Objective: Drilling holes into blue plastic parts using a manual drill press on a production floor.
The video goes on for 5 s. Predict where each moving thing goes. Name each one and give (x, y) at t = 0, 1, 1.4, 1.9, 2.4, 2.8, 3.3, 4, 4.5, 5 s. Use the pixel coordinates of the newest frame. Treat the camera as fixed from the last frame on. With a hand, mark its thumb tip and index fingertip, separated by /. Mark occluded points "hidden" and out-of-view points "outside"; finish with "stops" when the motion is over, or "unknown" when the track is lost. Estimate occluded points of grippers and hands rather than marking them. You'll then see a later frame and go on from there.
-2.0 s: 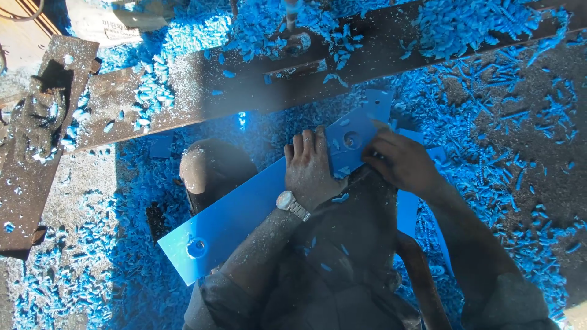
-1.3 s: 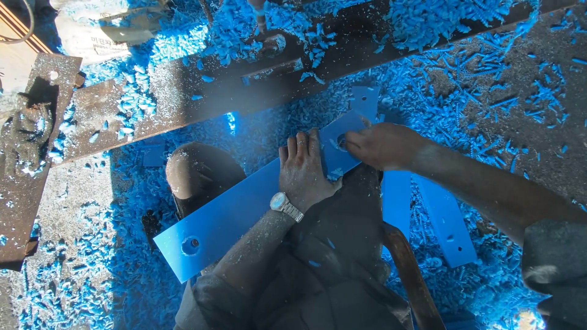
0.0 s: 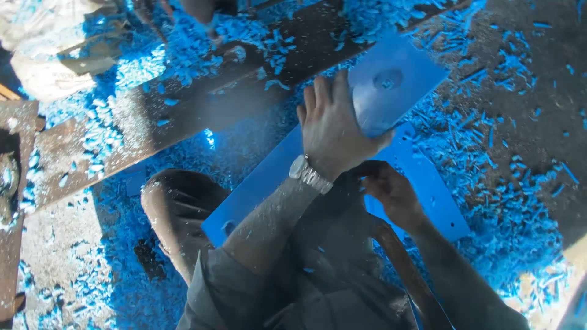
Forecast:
blue plastic plate with two holes: (321, 147) outside outside outside outside outside hidden hidden hidden hidden
blue plastic plate with two holes: (390, 158) (390, 158) (390, 158) (390, 158) (390, 158) (362, 204) (401, 217) (201, 236) (86, 245) (98, 242)
clump of blue plastic shavings: (275, 50) (275, 50) (275, 50) (275, 50) (275, 50) (275, 50) (275, 50) (275, 50) (275, 50) (243, 48)
left hand: (395, 135)/(344, 71) (452, 292)/(456, 268) (443, 295)/(441, 272) (443, 295)/(438, 271) (389, 214)/(376, 205) (381, 228)/(375, 215) (369, 194)/(362, 193) (238, 255)/(210, 188) (142, 241)/(70, 239) (152, 250)/(85, 232)
right hand: (364, 179)/(358, 172) outside outside outside (383, 266)/(401, 256) (362, 240)/(383, 227) (403, 256)/(428, 229) (260, 234)/(222, 188) (123, 172)/(104, 147) (199, 67)/(212, 60)

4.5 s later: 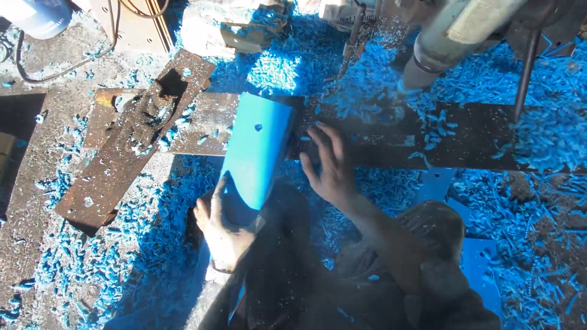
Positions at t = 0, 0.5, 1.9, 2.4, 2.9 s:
blue plastic plate with two holes: (240, 192) (264, 192) (307, 185) (314, 155) (313, 156)
drill press feed handle: (528, 64) (528, 64) (528, 64) (528, 64) outside
clump of blue plastic shavings: (433, 124) (444, 109) (544, 130) stops
left hand: (265, 213)/(224, 178) (271, 226)/(243, 182) (328, 196)/(317, 147) (373, 141)/(355, 96) (375, 138)/(359, 92)
right hand: (301, 155)/(306, 131) (388, 103)/(401, 103) (521, 123)/(539, 112) unknown

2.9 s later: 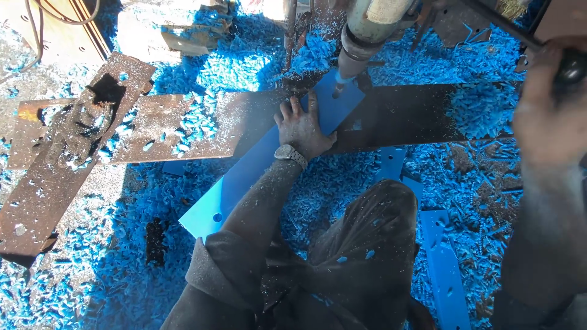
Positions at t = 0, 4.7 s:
blue plastic plate with two holes: (272, 156) (268, 168)

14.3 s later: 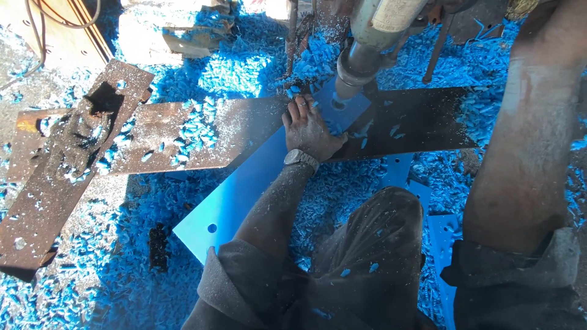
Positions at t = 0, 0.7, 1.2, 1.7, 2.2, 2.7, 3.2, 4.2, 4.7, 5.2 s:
drill press feed handle: hidden (443, 37) (438, 35) (437, 33) (436, 31) (435, 29) (436, 27) stops

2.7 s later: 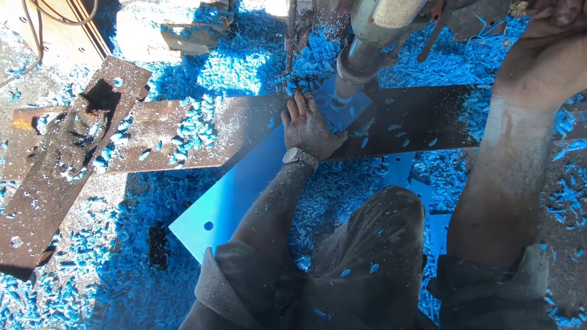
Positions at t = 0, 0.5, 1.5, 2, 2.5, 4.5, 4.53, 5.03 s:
drill press feed handle: (437, 27) (438, 26) (440, 22) (440, 21) (439, 21) (500, 12) (501, 11) (447, 53)
left hand: (342, 130)/(304, 94) (343, 129)/(306, 93) (345, 132)/(310, 93) (345, 132)/(309, 94) (345, 131)/(308, 93) (344, 132)/(307, 96) (344, 133)/(308, 97) (341, 143)/(309, 106)
right hand: outside/(570, 22) outside/(568, 27) outside/(567, 30) outside/(562, 47) outside/(559, 47) outside/(562, 46) outside/(568, 28) (572, 160)/(554, 149)

